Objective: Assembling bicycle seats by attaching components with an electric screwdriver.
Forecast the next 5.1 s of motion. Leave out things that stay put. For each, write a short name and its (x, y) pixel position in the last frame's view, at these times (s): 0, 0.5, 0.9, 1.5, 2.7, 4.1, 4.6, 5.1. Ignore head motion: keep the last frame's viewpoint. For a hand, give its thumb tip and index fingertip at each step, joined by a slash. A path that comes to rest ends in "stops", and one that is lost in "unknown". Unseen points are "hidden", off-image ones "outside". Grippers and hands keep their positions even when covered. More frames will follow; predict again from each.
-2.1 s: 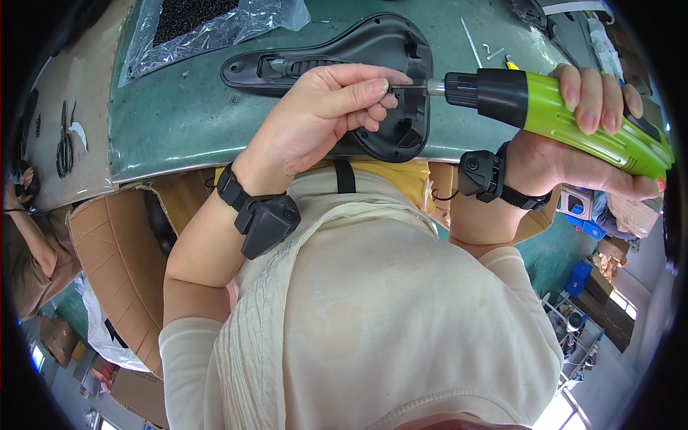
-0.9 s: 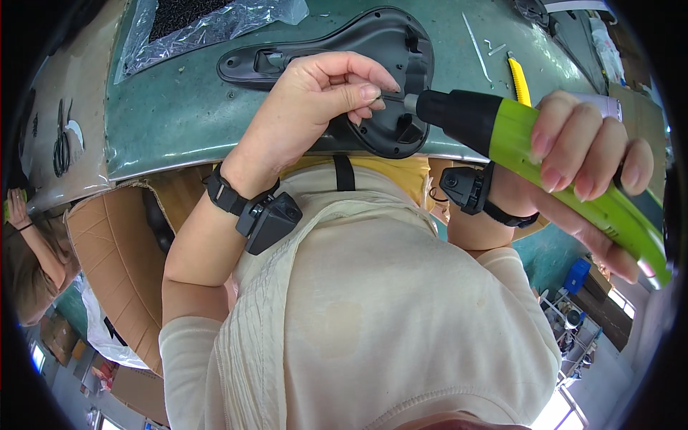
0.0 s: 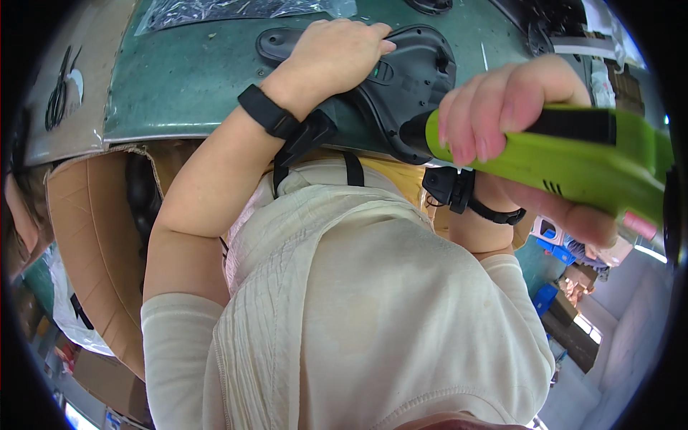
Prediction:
green electric screwdriver: (543, 150) (534, 180) (606, 211) (591, 153) (546, 83) (574, 174) (571, 187) (571, 185)
black bicycle seat with base shell: (392, 77) (389, 72) (391, 69) outside hidden hidden hidden hidden
black plastic vented seat shell: hidden hidden outside outside outside outside (483, 60) (448, 91)
left hand: (390, 44)/(382, 30) (396, 45)/(375, 40) (397, 40)/(374, 38) (301, 61)/(264, 18) unknown
right hand: (583, 280)/(524, 120) (517, 306)/(455, 144) (621, 328)/(650, 207) (620, 210)/(618, 152) (588, 114)/(554, 79) (599, 237)/(607, 178) (593, 248)/(600, 194) (596, 243)/(602, 190)

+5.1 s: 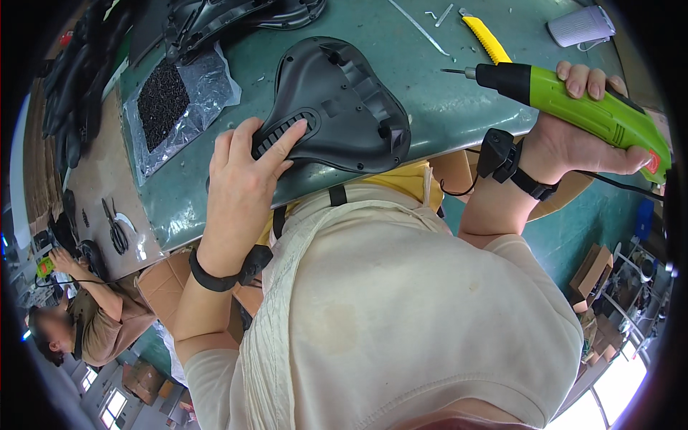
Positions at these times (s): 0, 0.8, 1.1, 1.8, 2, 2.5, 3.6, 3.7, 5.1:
green electric screwdriver: (575, 105) (564, 97) (538, 87) (479, 37) (436, 33) (442, 30) (477, 56) (473, 56) outside
small black screw: hidden hidden hidden hidden hidden hidden (329, 87) (328, 89) (257, 89)
left hand: (281, 165)/(302, 125) (273, 154)/(293, 116) (287, 153)/(302, 114) (193, 88)/(194, 82) (165, 118)/(157, 116) (154, 98)/(151, 98) (322, 76)/(330, 91) (322, 76)/(330, 91) (294, 112)/(292, 96)
right hand: (645, 178)/(617, 92) (647, 175)/(603, 77) (660, 189)/(607, 48) (538, 160)/(387, 32) (404, 121)/(339, 29) (417, 115)/(353, 11) (635, 155)/outside (633, 158)/outside unknown

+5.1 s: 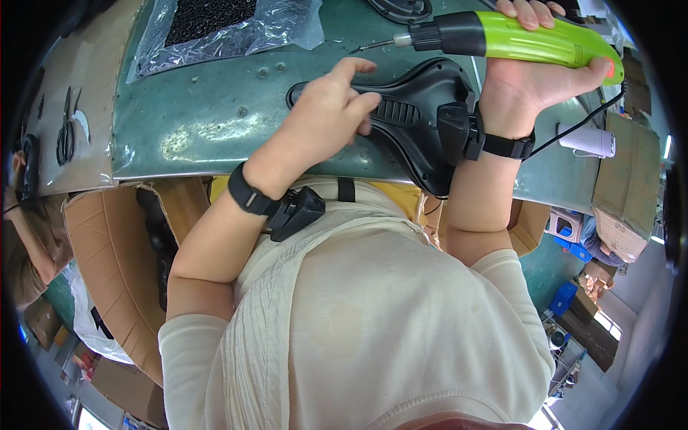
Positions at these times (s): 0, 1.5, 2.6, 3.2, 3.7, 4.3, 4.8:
green electric screwdriver: (521, 39) (320, 3) outside (567, 31) (589, 169) (574, 201) (538, 165)
black plastic vented seat shell: (414, 116) (390, 111) (394, 110) (392, 119) stops
left hand: (376, 94)/(371, 77) (331, 101)/(291, 85) (332, 100)/(306, 85) (294, 99)/(273, 89) (224, 10)/(215, 9) outside outside
right hand: (618, 74)/(565, 13) outside (551, 102)/(298, 3) (655, 127)/outside (629, 253)/(630, 166) (606, 262)/(609, 196) (578, 194)/(561, 155)

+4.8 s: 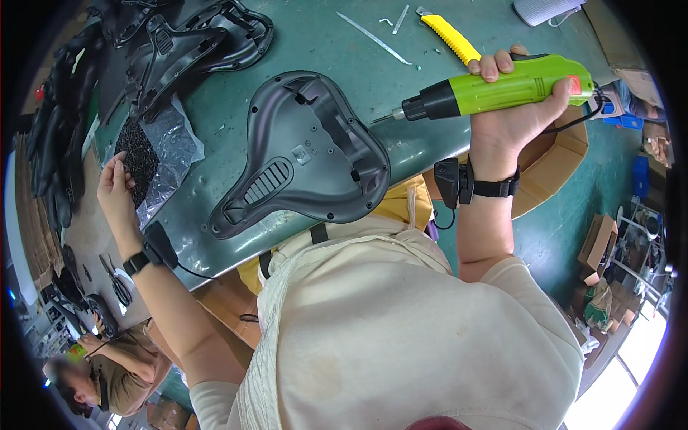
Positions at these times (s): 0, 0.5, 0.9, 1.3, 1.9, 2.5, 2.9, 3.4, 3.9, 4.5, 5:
green electric screwdriver: (500, 89) (492, 89) (490, 96) (488, 99) (473, 105) (482, 97) (474, 99) (457, 99) (476, 132) (480, 152) (498, 126)
left hand: (122, 158)/(128, 153) (267, 112)/(280, 137) (318, 127)/(321, 119) (322, 127)/(327, 119) (322, 121)/(328, 120) (322, 121)/(324, 121) (321, 121)/(323, 122) (314, 126)/(314, 121) (329, 125)/(329, 121) (331, 125)/(331, 121) (335, 127)/(331, 124)
right hand: (574, 92)/(519, 54) (548, 85)/(500, 61) (547, 92)/(499, 66) (549, 100)/(501, 68) (527, 101)/(485, 78) (548, 97)/(505, 70) (538, 98)/(496, 72) (525, 89)/(491, 69) (538, 138)/(496, 109) (545, 167)/(506, 125) (557, 133)/(519, 99)

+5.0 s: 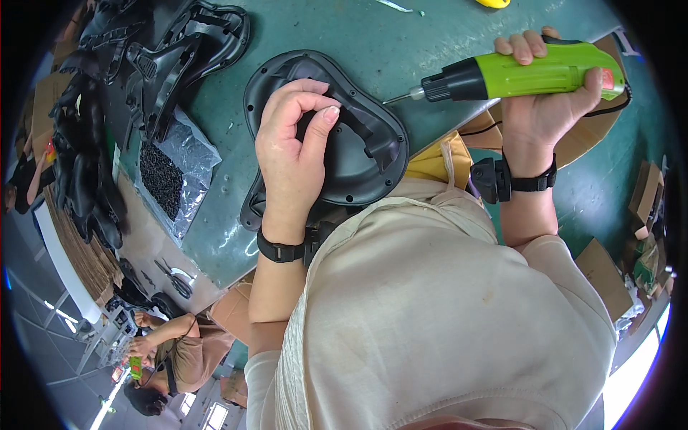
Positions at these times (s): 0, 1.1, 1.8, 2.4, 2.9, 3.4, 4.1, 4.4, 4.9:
green electric screwdriver: (527, 73) (497, 109) (378, 103) (250, 159) (266, 131) (285, 234) (270, 264) (342, 71) outside
left hand: (332, 108)/(327, 105) (307, 107)/(316, 103) (351, 113)/(333, 91) (349, 113)/(333, 92) (348, 114)/(332, 93) (301, 134)/(290, 118) (160, 179)/(160, 180) (155, 180)/(161, 176) (299, 126)/(306, 129)
right hand: (599, 81)/(547, 38) (643, 262)/(607, 107) unknown

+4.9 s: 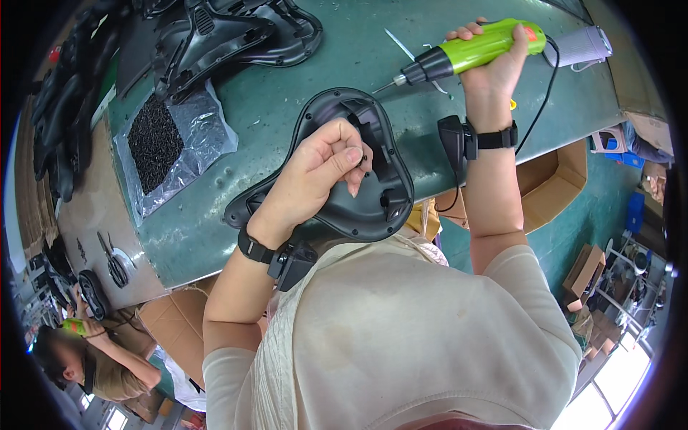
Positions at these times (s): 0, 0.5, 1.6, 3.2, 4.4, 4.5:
green electric screwdriver: (478, 49) (459, 47) (454, 54) (532, 184) (474, 51) (485, 46)
few small black screws: hidden hidden (351, 155) (372, 150) hidden hidden
left hand: (361, 147)/(361, 152) (371, 162)/(379, 162) (367, 161)/(374, 158) (365, 142)/(372, 130) (377, 149)/(384, 144) (380, 148)/(387, 142)
right hand: (519, 32)/(485, 24) (492, 23)/(463, 21) (503, 27)/(467, 31) (615, 272)/(603, 176) (526, 109)/(407, 19) (525, 138)/(411, 22)

